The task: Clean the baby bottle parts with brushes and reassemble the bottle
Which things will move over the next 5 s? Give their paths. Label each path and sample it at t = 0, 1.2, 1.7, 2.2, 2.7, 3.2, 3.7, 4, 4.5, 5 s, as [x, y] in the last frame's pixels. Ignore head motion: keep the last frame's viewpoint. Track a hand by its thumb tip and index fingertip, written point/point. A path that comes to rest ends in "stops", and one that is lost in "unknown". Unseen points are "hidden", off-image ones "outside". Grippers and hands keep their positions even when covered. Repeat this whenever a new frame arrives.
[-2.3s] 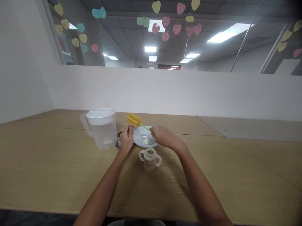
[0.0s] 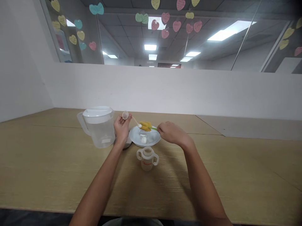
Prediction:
yellow sponge brush with green handle: [152, 127] [150, 125] [154, 123] [156, 121] [156, 121] [154, 126] [150, 129] [149, 128] [150, 124] [154, 125]
clear nipple with weighted straw: [126, 116] [123, 133] hidden hidden hidden hidden hidden hidden hidden [126, 139]
clear bottle cap: [143, 137] [143, 137] [143, 137] [143, 137] [143, 136] [134, 128] [136, 130] [136, 128] [130, 126] [122, 134]
left hand: [131, 116]/[129, 117] [122, 136]/[124, 133] [131, 131]/[134, 127] unknown
right hand: [162, 130]/[162, 136] [161, 127]/[164, 137] [164, 125]/[168, 134] [167, 125]/[168, 133] [167, 124]/[171, 131] [166, 126]/[167, 134] [160, 130]/[155, 130] [160, 129]/[156, 131] [164, 127]/[158, 126] [166, 126]/[161, 125]

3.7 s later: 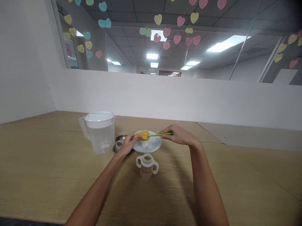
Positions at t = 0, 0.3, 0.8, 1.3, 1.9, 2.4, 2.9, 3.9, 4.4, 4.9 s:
yellow sponge brush with green handle: [151, 136] [150, 135] [151, 131] [155, 131] [157, 131] [160, 128] [158, 131] [152, 133] [154, 132] [152, 126]
clear bottle cap: [137, 136] [137, 135] [132, 132] [123, 140] [122, 141] stops
left hand: [140, 136]/[141, 135] [142, 139]/[141, 133] [131, 130]/[134, 130] [123, 142]/[126, 135] [123, 141]/[127, 131] [147, 147]/[148, 146] [138, 133]/[137, 131] [138, 131]/[138, 137] [140, 135]/[140, 133] [139, 132]/[136, 130]
right hand: [162, 137]/[156, 137] [161, 136]/[157, 138] [165, 134]/[159, 132] [168, 133]/[163, 132] [168, 133]/[164, 133] [172, 131]/[167, 130] [168, 133]/[165, 134] [160, 134]/[157, 137] [162, 134]/[159, 135] [160, 130]/[159, 134]

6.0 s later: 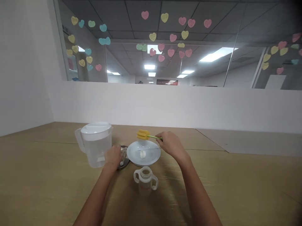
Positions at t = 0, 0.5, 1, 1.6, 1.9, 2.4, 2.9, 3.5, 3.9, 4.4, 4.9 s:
yellow sponge brush with green handle: [149, 136] [150, 134] [154, 130] [154, 131] [156, 139] [155, 144] [155, 144] [156, 139] [154, 141] [154, 142] [161, 141]
white screw collar ring: [143, 154] [143, 153] [141, 133] [137, 128] [137, 129] [143, 140] [146, 142] [121, 149] [121, 152] [120, 156] [119, 160]
right hand: [159, 139]/[156, 142] [160, 138]/[158, 141] [163, 134]/[160, 136] [164, 136]/[161, 139] [165, 141]/[164, 146] [165, 145]/[163, 149] [165, 146]/[163, 150] [166, 141]/[163, 142] [164, 144]/[161, 144] [165, 143]/[161, 145] [169, 143]/[167, 144]

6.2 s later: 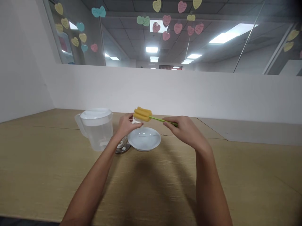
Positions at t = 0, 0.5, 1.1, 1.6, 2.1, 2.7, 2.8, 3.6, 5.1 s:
yellow sponge brush with green handle: [152, 117] [151, 126] [146, 127] [148, 124] [166, 120] [173, 123] [172, 124] [166, 144] [165, 145]
baby bottle with two handles: [134, 121] [139, 123] [138, 125] [138, 123] [135, 126] [141, 126] [151, 137] [158, 160] [155, 160]
left hand: [142, 124]/[139, 116] [140, 127]/[142, 119] [141, 131]/[143, 123] [140, 129]/[143, 120] [133, 129]/[142, 126] [146, 128]/[143, 118] [156, 139]/[152, 122] [160, 168]/[161, 160] [122, 139]/[124, 135]
right hand: [167, 122]/[163, 126] [160, 128]/[157, 132] [152, 124]/[151, 127] [156, 122]/[156, 125] [180, 115]/[179, 118] [181, 118]/[181, 121] [181, 119]/[181, 121] [168, 148]/[169, 148] [159, 135]/[163, 136]

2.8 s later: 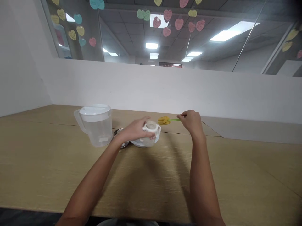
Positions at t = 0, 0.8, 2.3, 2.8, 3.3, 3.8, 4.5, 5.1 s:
yellow sponge brush with green handle: [170, 120] [164, 140] stops
baby bottle with two handles: [150, 133] [156, 156] [153, 155] stops
clear nipple with weighted straw: hidden [125, 135] [125, 135] [124, 135] [125, 135] [124, 132] [123, 124] [130, 119]
thin wire straw brush: [148, 132] [148, 132] [148, 132] [150, 130] [152, 123] [153, 120] [155, 114] [151, 114]
left hand: [154, 135]/[151, 118] [158, 163]/[159, 155] [121, 135]/[123, 132] [125, 131]/[125, 132] [126, 133]/[126, 132] [123, 131]/[123, 130] [122, 127]/[123, 122] [129, 122]/[134, 116]
right hand: [179, 116]/[179, 119] [166, 145]/[166, 144] [157, 132]/[161, 132] [161, 130]/[161, 131] [164, 123]/[163, 125] [165, 120]/[164, 122] [166, 115]/[165, 118] [165, 115]/[163, 117]

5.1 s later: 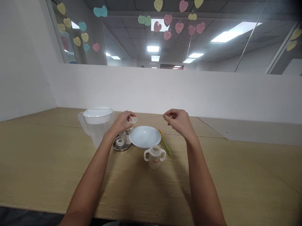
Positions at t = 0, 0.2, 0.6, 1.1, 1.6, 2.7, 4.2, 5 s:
clear nipple with weighted straw: [133, 121] [135, 121] [140, 123] [142, 123] [144, 123] [145, 121] [145, 121] [154, 116]
thin wire straw brush: [152, 117] [152, 117] [154, 115] [155, 114] [156, 113] [161, 111] [155, 118] [161, 114]
left hand: [131, 124]/[136, 118] [133, 124]/[138, 118] [140, 126]/[145, 117] [142, 127]/[146, 117] [143, 127]/[148, 117] [147, 125]/[148, 112] [148, 125]/[146, 112] [150, 120]/[150, 120]
right hand: [166, 117]/[164, 119] [166, 117]/[164, 119] [167, 112]/[165, 114] [161, 109]/[157, 110] [161, 108]/[157, 109] [167, 105]/[163, 107] [153, 116]/[150, 118] [164, 112]/[164, 112]

